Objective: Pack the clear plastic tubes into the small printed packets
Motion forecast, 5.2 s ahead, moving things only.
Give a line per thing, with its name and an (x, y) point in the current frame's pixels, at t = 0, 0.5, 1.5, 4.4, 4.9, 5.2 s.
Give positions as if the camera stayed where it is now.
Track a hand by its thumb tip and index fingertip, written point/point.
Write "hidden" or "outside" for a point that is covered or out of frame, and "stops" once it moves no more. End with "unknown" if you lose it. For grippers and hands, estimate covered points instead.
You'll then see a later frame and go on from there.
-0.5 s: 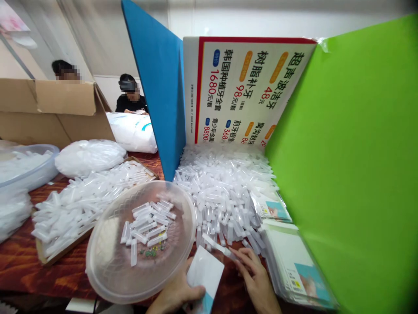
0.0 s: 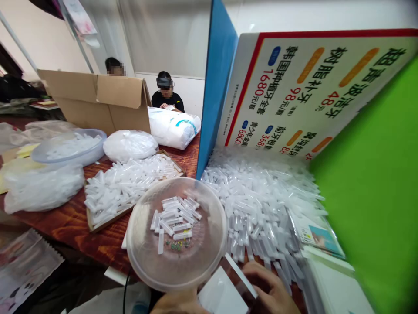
white and teal printed packet: (222, 295) (216, 292) (211, 305) hidden hidden hidden
white and teal printed packet: (340, 292) (340, 292) (340, 292) hidden (218, 282) (221, 286)
right hand: (243, 280)/(239, 278) (233, 271)/(234, 274) (184, 239)/(175, 230) (266, 280)/(259, 270) (238, 276)/(235, 276) (237, 280)/(233, 280)

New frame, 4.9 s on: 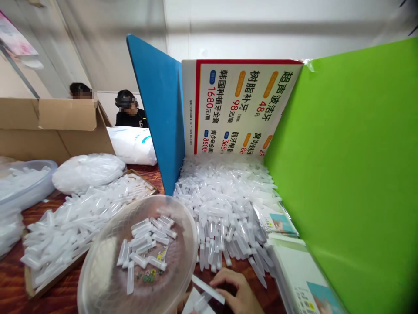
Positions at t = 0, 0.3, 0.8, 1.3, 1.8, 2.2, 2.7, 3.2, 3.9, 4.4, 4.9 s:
white and teal printed packet: (198, 304) (200, 307) outside outside outside outside outside outside outside hidden hidden
clear plastic tube: hidden hidden hidden (227, 262) (213, 294) hidden hidden hidden hidden hidden hidden
clear plastic tube: hidden hidden hidden hidden hidden hidden (154, 240) (227, 304) hidden hidden hidden
right hand: (215, 290)/(213, 290) (214, 294)/(210, 296) (200, 299)/(204, 301) (231, 265)/(226, 258) (215, 283)/(215, 276) (200, 282)/(203, 297) (162, 259)/(151, 245) (232, 289)/(237, 286) (263, 308)/(261, 307) unknown

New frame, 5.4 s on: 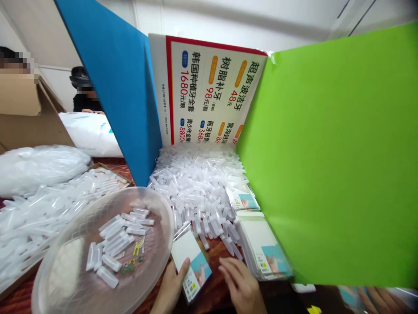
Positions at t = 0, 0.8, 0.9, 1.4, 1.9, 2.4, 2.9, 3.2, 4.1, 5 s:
white and teal printed packet: (191, 264) (198, 285) (190, 281) (194, 277) (196, 288) (196, 290) (192, 290) (181, 293) outside (182, 300)
clear plastic tube: hidden (221, 253) (218, 250) (222, 244) (215, 256) (201, 274) hidden hidden hidden hidden
clear plastic tube: hidden hidden hidden hidden hidden (236, 251) (227, 254) (177, 286) hidden hidden
clear plastic tube: hidden hidden hidden hidden hidden hidden (106, 278) (106, 278) (103, 281) (188, 270)
left hand: (192, 258)/(193, 261) (195, 291)/(189, 271) (188, 276)/(184, 256) (188, 264)/(184, 258) (191, 287)/(185, 271) (190, 294)/(191, 278) (183, 289)/(186, 275) (169, 311)/(177, 285) outside/(151, 310) (180, 269)/(183, 277)
right hand: (223, 267)/(216, 257) (229, 253)/(224, 247) (224, 251)/(220, 246) (226, 247)/(226, 241) (222, 252)/(219, 246) (207, 267)/(211, 272) (228, 258)/(225, 252) (190, 289)/(191, 289) (98, 270)/(90, 277) (199, 260)/(195, 260)

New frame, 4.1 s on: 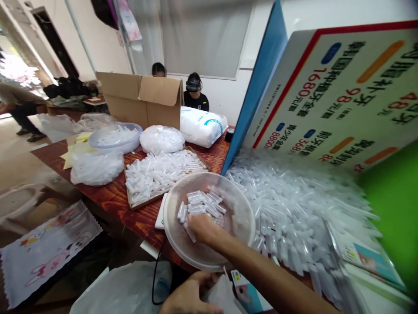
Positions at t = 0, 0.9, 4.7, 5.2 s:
white and teal printed packet: (225, 297) (260, 302) hidden hidden
white and teal printed packet: (372, 301) (372, 301) (265, 284) (253, 282)
clear plastic tube: (190, 232) (262, 279) hidden hidden
left hand: outside/(222, 283) (262, 273)/(258, 282) (265, 287)/(263, 295) unknown
right hand: (190, 222)/(186, 224) (286, 281)/(274, 276) (270, 260)/(269, 262) (264, 280)/(256, 281)

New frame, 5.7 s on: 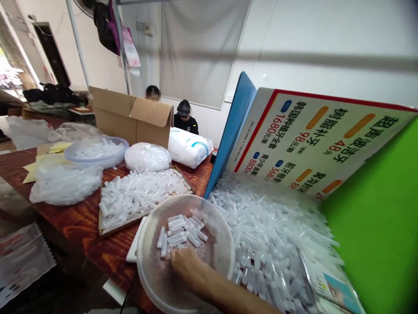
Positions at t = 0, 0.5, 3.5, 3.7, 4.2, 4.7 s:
clear plastic tube: (172, 254) (251, 309) hidden hidden hidden hidden
right hand: (180, 266)/(174, 262) (266, 310)/(248, 298) unknown

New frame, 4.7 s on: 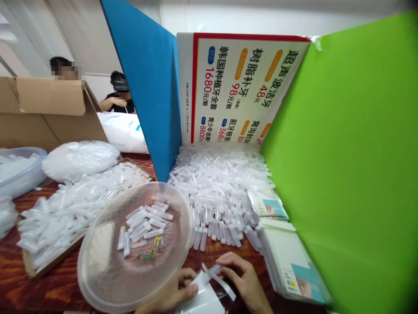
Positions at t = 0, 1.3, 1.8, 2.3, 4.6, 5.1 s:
white and teal printed packet: (206, 297) (198, 290) (195, 283) (192, 277) hidden hidden
left hand: (199, 289)/(201, 294) (187, 284)/(198, 275) unknown
right hand: (220, 266)/(219, 267) (210, 249)/(207, 248) (157, 233)/(151, 233) (208, 224)/(211, 217) unknown

